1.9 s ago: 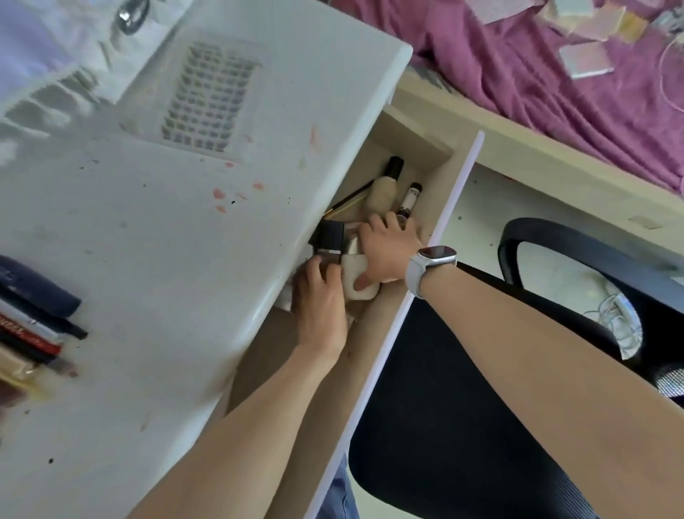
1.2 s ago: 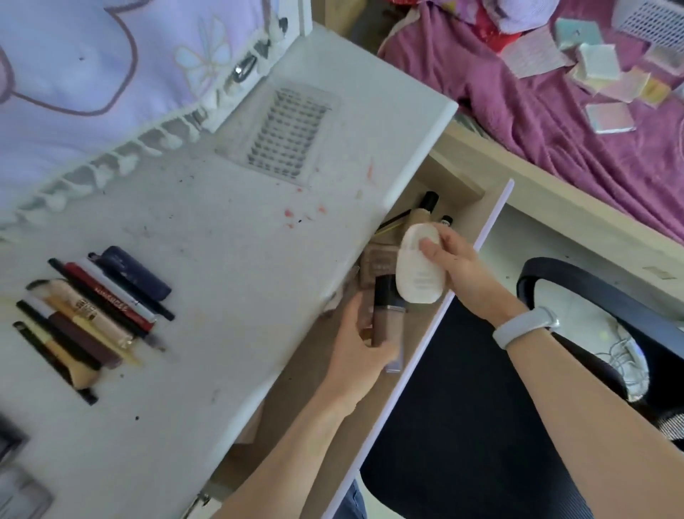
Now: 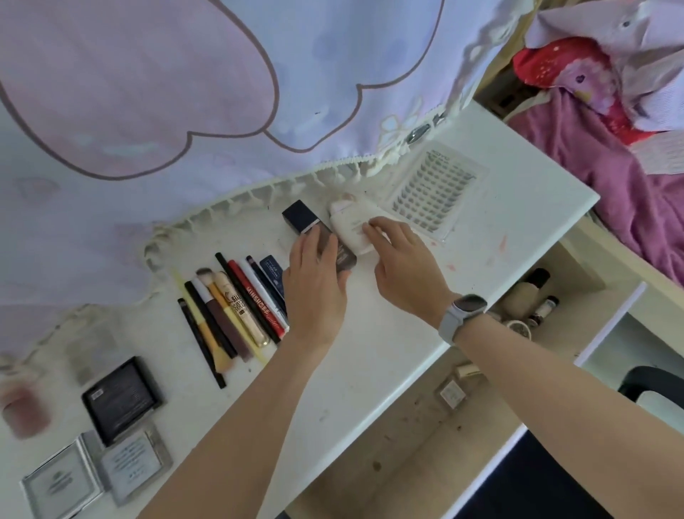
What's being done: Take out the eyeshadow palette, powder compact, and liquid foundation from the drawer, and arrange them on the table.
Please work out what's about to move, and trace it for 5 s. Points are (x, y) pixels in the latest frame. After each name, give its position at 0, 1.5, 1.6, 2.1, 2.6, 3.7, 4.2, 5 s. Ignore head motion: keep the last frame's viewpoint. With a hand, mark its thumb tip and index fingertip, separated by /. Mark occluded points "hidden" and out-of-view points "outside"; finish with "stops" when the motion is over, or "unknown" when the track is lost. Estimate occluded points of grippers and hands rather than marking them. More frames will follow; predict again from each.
short beige concealer with black cap: (468, 370) (477, 374) (469, 377) (458, 396) (448, 410) outside outside outside
small clear square eyeshadow case: (452, 394) hidden hidden hidden hidden outside outside outside
tan square powder compact: hidden (466, 325) (464, 325) (470, 334) (499, 349) outside outside outside
small round white makeup pot: (517, 330) (484, 329) (480, 336) (485, 340) (527, 354) outside outside outside
left hand: (344, 267)/(331, 231) (458, 405)/(457, 397) (445, 415)/(447, 396) (447, 401)/(441, 392) (439, 414)/(440, 412) outside outside outside
right hand: (387, 257)/(370, 235) (476, 341)/(490, 314) (471, 346)/(484, 311) (474, 360)/(488, 324) (497, 350)/(513, 321) outside outside outside

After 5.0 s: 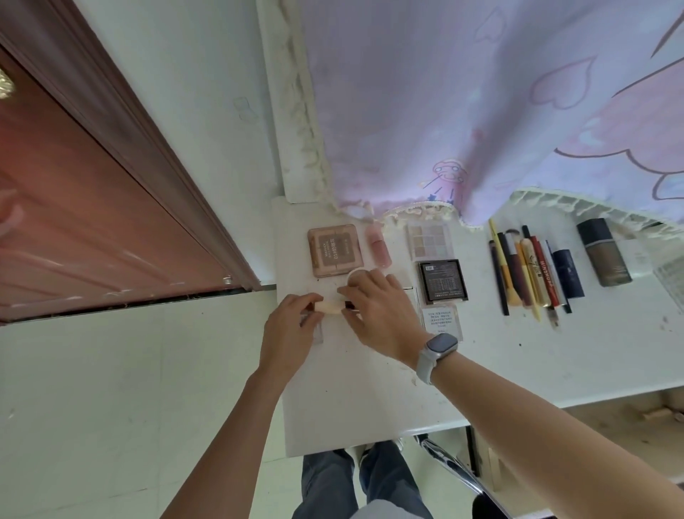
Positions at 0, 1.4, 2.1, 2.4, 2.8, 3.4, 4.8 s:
short beige concealer with black cap: (336, 306) (391, 250) stops
small clear square eyeshadow case: (315, 331) hidden (324, 294) stops
dark gray rectangular palette with label: (641, 390) (641, 390) (641, 390) (641, 390) (641, 390) (620, 391) outside
left hand: (317, 310)/(322, 295) (360, 313)/(364, 280) (434, 329)/(439, 310) (606, 422)/(618, 412) (662, 433)/(669, 409) (577, 406)/(592, 401) outside
right hand: (348, 304)/(346, 294) (402, 252)/(394, 241) (479, 353)/(463, 333) (656, 467)/(645, 440) outside (658, 433)/(654, 413) outside/(673, 390)

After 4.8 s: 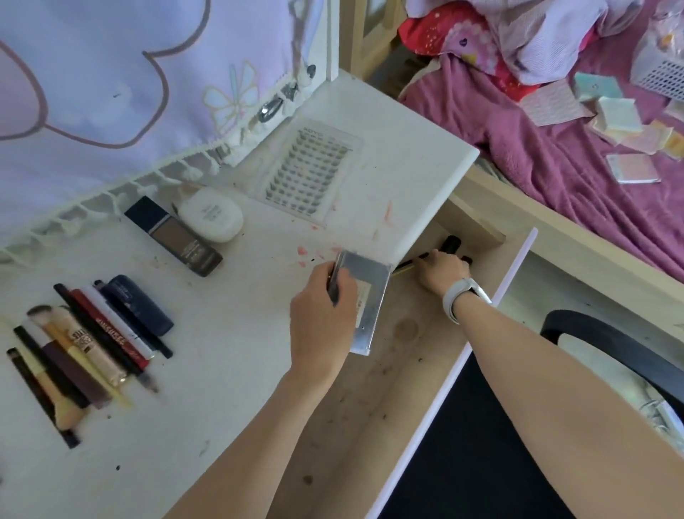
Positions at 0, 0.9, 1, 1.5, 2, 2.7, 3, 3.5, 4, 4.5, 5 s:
dark gray rectangular palette with label: (359, 302) (294, 316) (249, 333) (217, 359) (223, 359) outside outside outside outside outside outside
beige foundation bottle with black cap: (444, 253) (421, 265) (370, 270) (265, 235) (270, 224) stops
slim peach cosmetic tube: hidden (439, 274) (391, 278) (287, 241) (288, 311) (87, 513) (46, 514) outside outside outside outside
left hand: (339, 267)/(352, 279) (274, 303)/(290, 299) (223, 322)/(241, 311) (205, 354)/(199, 343) (221, 355)/(195, 333) outside outside outside outside outside outside
right hand: (419, 255)/(426, 268) (413, 272)/(416, 292) (360, 276)/(372, 292) (267, 250)/(277, 256) (280, 315)/(277, 309) (90, 518)/(59, 487) outside/(41, 482) outside/(5, 406) outside outside (342, 464)/(329, 438)

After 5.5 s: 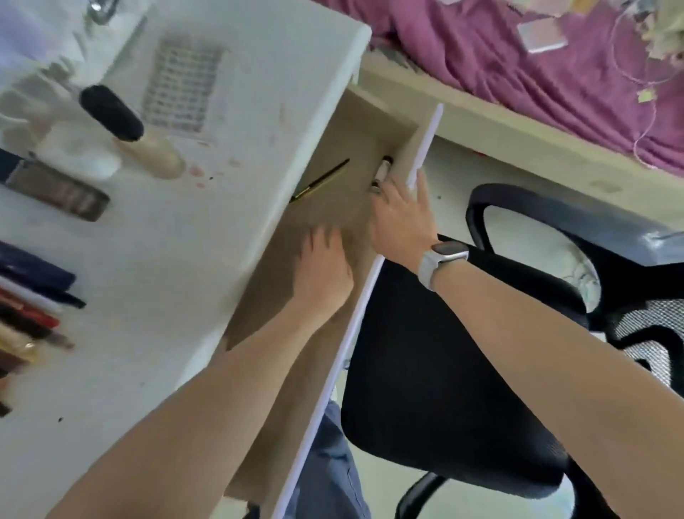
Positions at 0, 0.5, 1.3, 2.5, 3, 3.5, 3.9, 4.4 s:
thin black and gold makeup brush: (320, 181) (335, 170) (352, 214) outside outside outside stops
small white tube with black ends: (382, 173) (375, 173) (362, 172) outside (15, 337) outside outside outside
left hand: (337, 256)/(330, 220) (316, 227)/(324, 215) (332, 235)/(336, 227) outside outside outside outside outside
right hand: (380, 215)/(375, 197) (378, 183)/(371, 166) (343, 160)/(360, 172) outside outside outside outside outside

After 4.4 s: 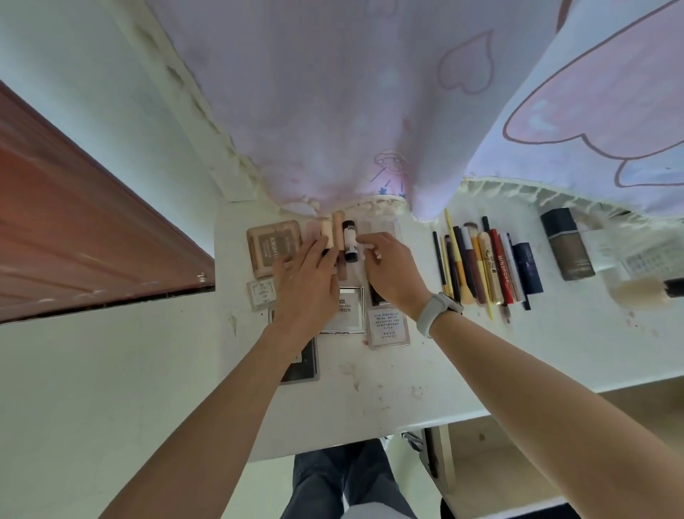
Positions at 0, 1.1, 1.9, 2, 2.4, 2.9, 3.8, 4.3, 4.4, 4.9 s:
flat pale pink case: hidden (470, 384) (482, 409) (491, 419) (513, 451) (469, 288) (425, 255) stops
wooden desk drawer with lilac front: (556, 455) (556, 455) (556, 455) (556, 455) (556, 455) (556, 455) (556, 455) (556, 455) (580, 425) (594, 424)
left hand: (327, 277)/(331, 253) (475, 426)/(477, 395) (481, 436)/(476, 404) (490, 445)/(485, 417) (500, 474)/(518, 429) (401, 399)/(411, 373) (394, 398)/(406, 373) (516, 466)/(518, 452) (551, 496)/(548, 474) (541, 499)/(551, 488)
right hand: (369, 246)/(356, 235) (562, 494)/(555, 466) (562, 498)/(551, 469) (563, 498)/(550, 471) (547, 450)/(536, 428) (481, 310)/(480, 308) (465, 299)/(457, 279) (612, 479)/(625, 461) (622, 480)/(626, 475) (634, 471)/(636, 476)

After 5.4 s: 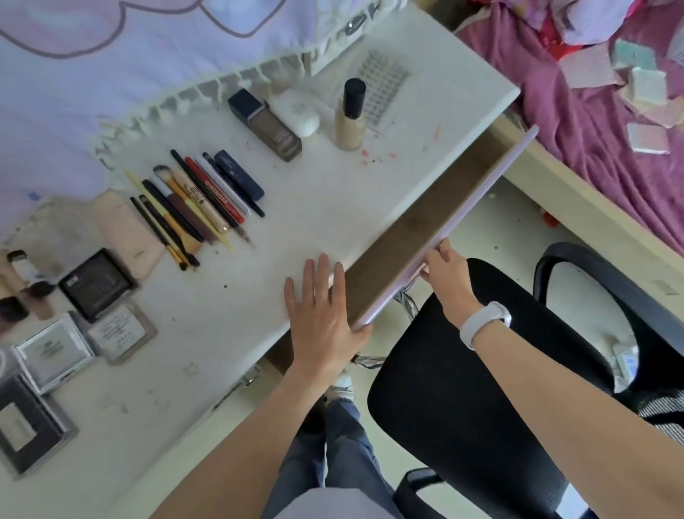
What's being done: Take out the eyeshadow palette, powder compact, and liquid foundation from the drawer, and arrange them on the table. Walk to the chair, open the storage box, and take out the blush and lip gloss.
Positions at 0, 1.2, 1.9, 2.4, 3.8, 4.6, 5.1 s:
wooden desk drawer with lilac front: (417, 235) (390, 298) hidden hidden hidden hidden hidden
left hand: (362, 327)/(333, 271) (458, 479)/(466, 442) outside outside outside outside outside
right hand: (429, 255)/(420, 246) outside/(512, 503) outside outside outside outside outside

